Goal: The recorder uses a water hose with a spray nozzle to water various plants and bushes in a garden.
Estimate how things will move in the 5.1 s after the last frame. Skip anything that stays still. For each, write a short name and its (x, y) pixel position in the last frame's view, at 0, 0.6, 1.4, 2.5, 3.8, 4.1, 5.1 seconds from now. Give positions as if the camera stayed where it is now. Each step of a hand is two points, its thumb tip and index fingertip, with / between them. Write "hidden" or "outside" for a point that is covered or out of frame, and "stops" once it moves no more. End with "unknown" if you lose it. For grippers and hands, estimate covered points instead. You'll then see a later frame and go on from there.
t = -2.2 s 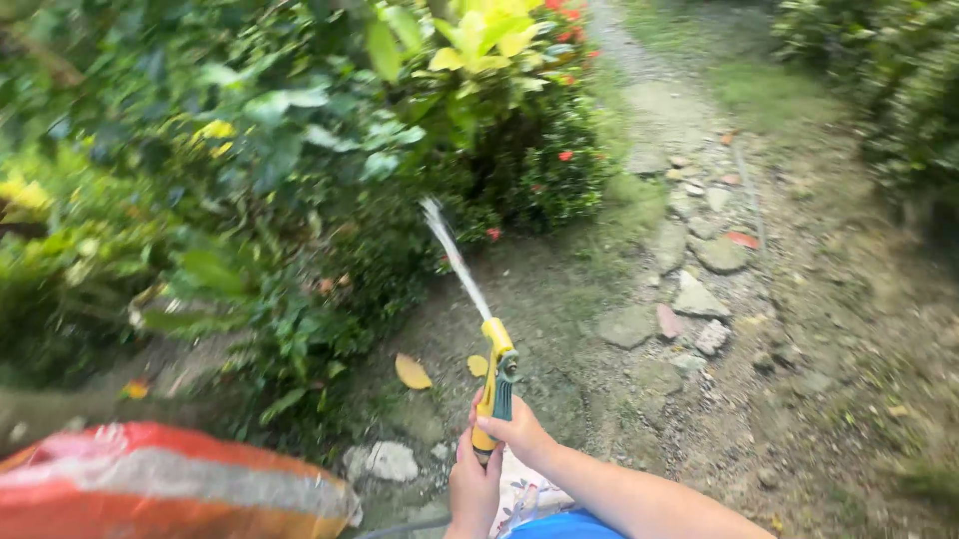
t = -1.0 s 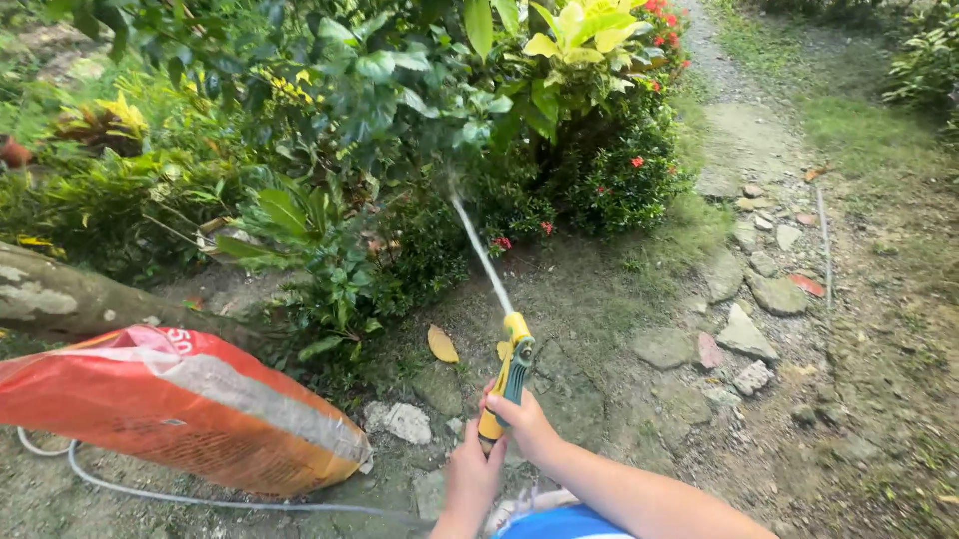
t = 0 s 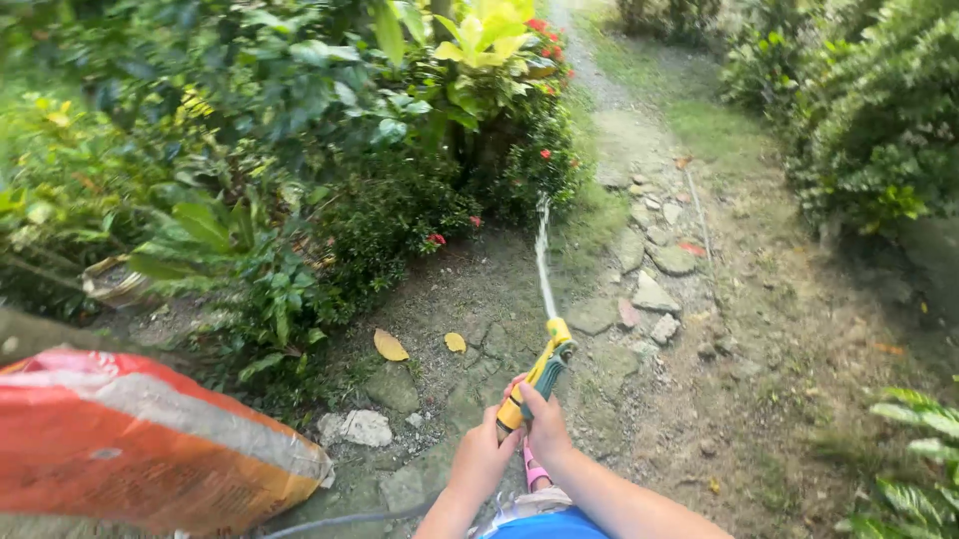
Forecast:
yellow and green hose spray nozzle: (539, 374) (411, 451) (620, 405) (764, 464) (744, 453) (757, 457) (710, 403)
left hand: (521, 432)/(503, 409) (448, 512)/(426, 503) (588, 462)/(567, 422) (694, 479)/(698, 440) (637, 462)/(665, 402) (653, 469)/(674, 408) (620, 433)/(632, 377)
right hand: (525, 384)/(517, 382) (406, 513)/(404, 489) (594, 423)/(590, 405) (727, 451)/(727, 441) (657, 440)/(701, 417) (692, 442)/(719, 423) (632, 398)/(663, 379)

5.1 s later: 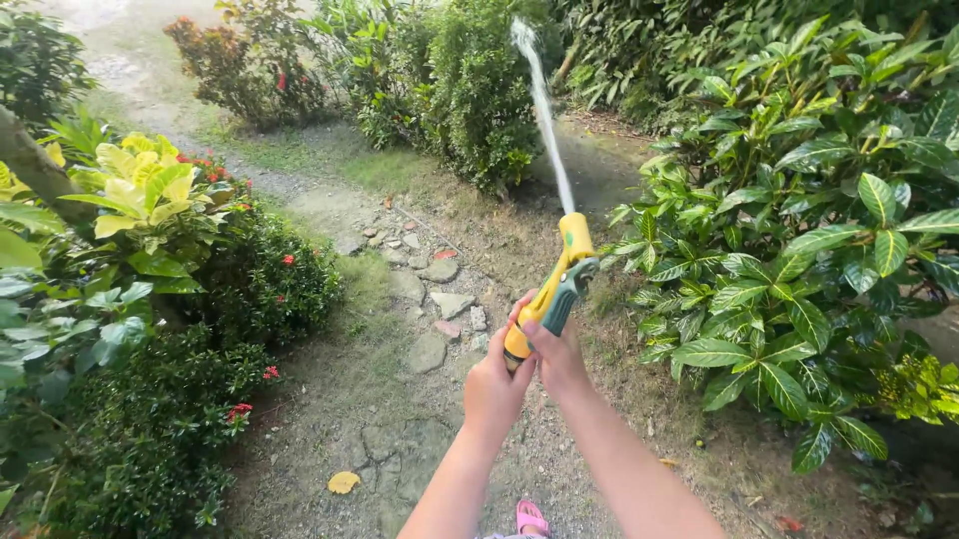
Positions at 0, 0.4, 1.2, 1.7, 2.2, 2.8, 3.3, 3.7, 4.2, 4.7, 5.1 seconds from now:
yellow and green hose spray nozzle: (556, 292) (534, 298) (523, 317) (554, 338) (560, 337) (621, 255) (622, 266) (568, 240) (523, 232) (525, 285) (554, 317)
left hand: (533, 358)/(509, 322) (522, 358)/(497, 322) (514, 375)/(495, 352) (540, 393)/(520, 371) (545, 392)/(527, 370) (585, 327)/(555, 285) (585, 333)/(558, 294) (540, 311)/(512, 269) (504, 301)/(475, 269) (513, 341)/(491, 322) (539, 371)/(519, 348)
right hand: (527, 323)/(528, 301) (508, 322)/(509, 310) (498, 335)/(499, 330) (532, 350)/(531, 349) (537, 349)/(535, 351) (592, 283)/(587, 261) (592, 288)/(589, 270) (539, 268)/(536, 248) (491, 263)/(492, 245) (503, 300)/(504, 299) (536, 326)/(532, 330)

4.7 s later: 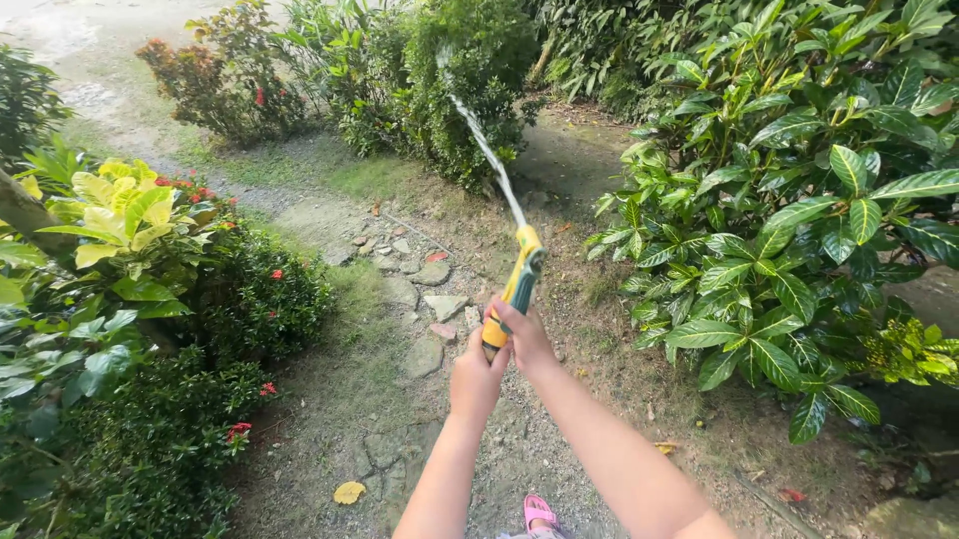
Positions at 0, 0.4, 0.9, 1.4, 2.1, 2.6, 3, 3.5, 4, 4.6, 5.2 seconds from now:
yellow and green hose spray nozzle: (517, 286) (549, 315) (553, 316) (540, 311) (367, 266) (416, 287) (482, 322) (434, 305) (360, 272) (384, 278) (415, 288)
left hand: (510, 343)/(487, 325) (538, 371)/(517, 349) (535, 375)/(511, 346) (526, 372)/(508, 345) (401, 339)/(387, 318) (433, 351)/(423, 337) (483, 379)/(473, 365) (450, 370)/(431, 348) (400, 348)/(379, 326) (416, 352)/(403, 336) (430, 360)/(422, 347)
right hand: (497, 303)/(497, 301) (531, 326)/(528, 331) (525, 345)/(525, 329) (512, 335)/(517, 325) (339, 325)/(379, 312) (389, 323)/(414, 318) (459, 337)/(470, 337) (411, 345)/(429, 333) (335, 336)/(376, 317) (361, 332)/(391, 321) (384, 331)/(414, 326)

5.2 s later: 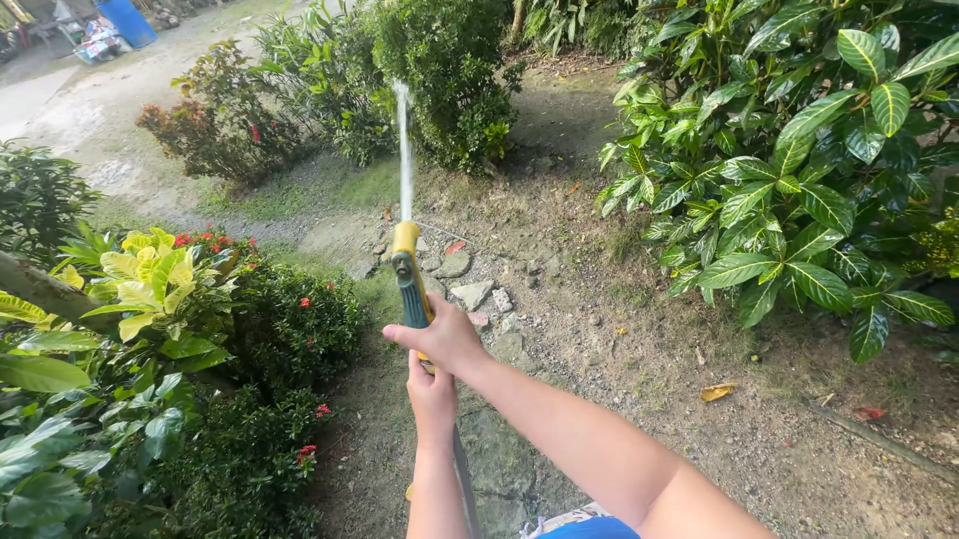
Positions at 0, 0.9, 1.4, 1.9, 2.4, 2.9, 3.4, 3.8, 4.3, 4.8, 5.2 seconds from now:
yellow and green hose spray nozzle: (411, 286) (422, 279) (391, 275) (366, 274) (361, 266) (364, 268) (433, 256) (493, 290) (489, 286) (445, 245) (457, 246)
left hand: (444, 350)/(435, 339) (472, 343)/(460, 323) (454, 336)/(444, 313) (428, 333)/(411, 312) (421, 330)/(403, 315) (418, 327)/(401, 316) (464, 322)/(441, 300) (507, 351)/(494, 339) (506, 350)/(494, 331) (474, 323)/(463, 299) (481, 326)/(471, 304)
right hand: (387, 336)/(418, 323) (401, 332)/(437, 313) (376, 336)/(415, 316) (351, 343)/(390, 315) (349, 334)/(385, 311) (351, 332)/(384, 309) (413, 307)/(437, 295) (469, 318)/(479, 316) (465, 319)/(480, 310) (414, 310)/(444, 282) (426, 307)/(459, 290)

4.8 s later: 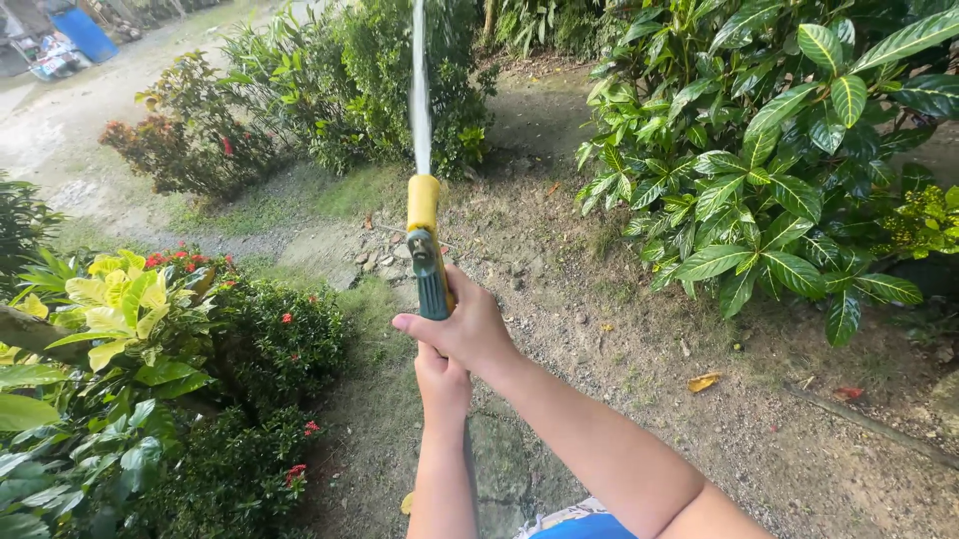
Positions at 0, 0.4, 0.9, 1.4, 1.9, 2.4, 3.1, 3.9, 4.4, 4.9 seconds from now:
yellow and green hose spray nozzle: (427, 256) (439, 256) (438, 263) (347, 288) (318, 267) (331, 266) (413, 287) (442, 297) (454, 303) (403, 325)
left hand: (460, 333)/(448, 309) (467, 335)/(456, 313) (469, 338)/(449, 313) (412, 346)/(394, 329) (376, 330)/(356, 319) (388, 331)/(366, 320) (442, 350)/(434, 343) (467, 360)/(454, 343) (475, 367)/(466, 357) (460, 375)/(445, 351)
right hand: (398, 325)/(428, 293) (410, 320)/(444, 300) (412, 317)/(448, 308) (341, 363)/(375, 330) (306, 340)/(346, 314) (319, 337)/(351, 310) (392, 330)/(415, 323) (419, 343)/(445, 331) (430, 339)/(450, 332) (391, 382)/(426, 354)

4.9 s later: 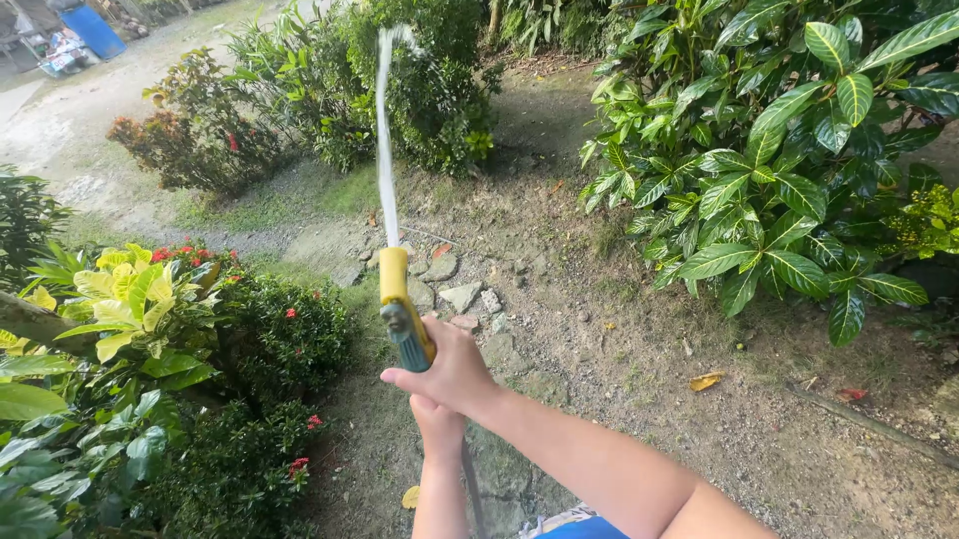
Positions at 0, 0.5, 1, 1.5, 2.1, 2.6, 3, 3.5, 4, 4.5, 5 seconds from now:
yellow and green hose spray nozzle: (402, 320) (409, 268) (432, 267) (411, 279) (392, 283) (365, 291) (344, 298) (403, 282) (468, 307) (449, 315) (442, 310)
left hand: (458, 371)/(443, 347) (446, 347)/(430, 322) (458, 346)/(445, 319) (453, 346)/(444, 322) (434, 355)/(409, 333) (421, 355)/(402, 337) (408, 356)/(389, 339) (439, 348)/(422, 337) (488, 368)/(476, 358) (477, 372)/(469, 361) (467, 367)/(459, 354)
right hand: (388, 376)/(424, 349) (378, 342)/(406, 308) (398, 334)/(426, 309) (381, 348)/(413, 319) (373, 342)/(402, 327) (351, 360)/(387, 335) (335, 369)/(374, 340) (383, 337)/(405, 320) (445, 339)/(454, 315) (429, 362)/(453, 349) (422, 348)/(445, 335)

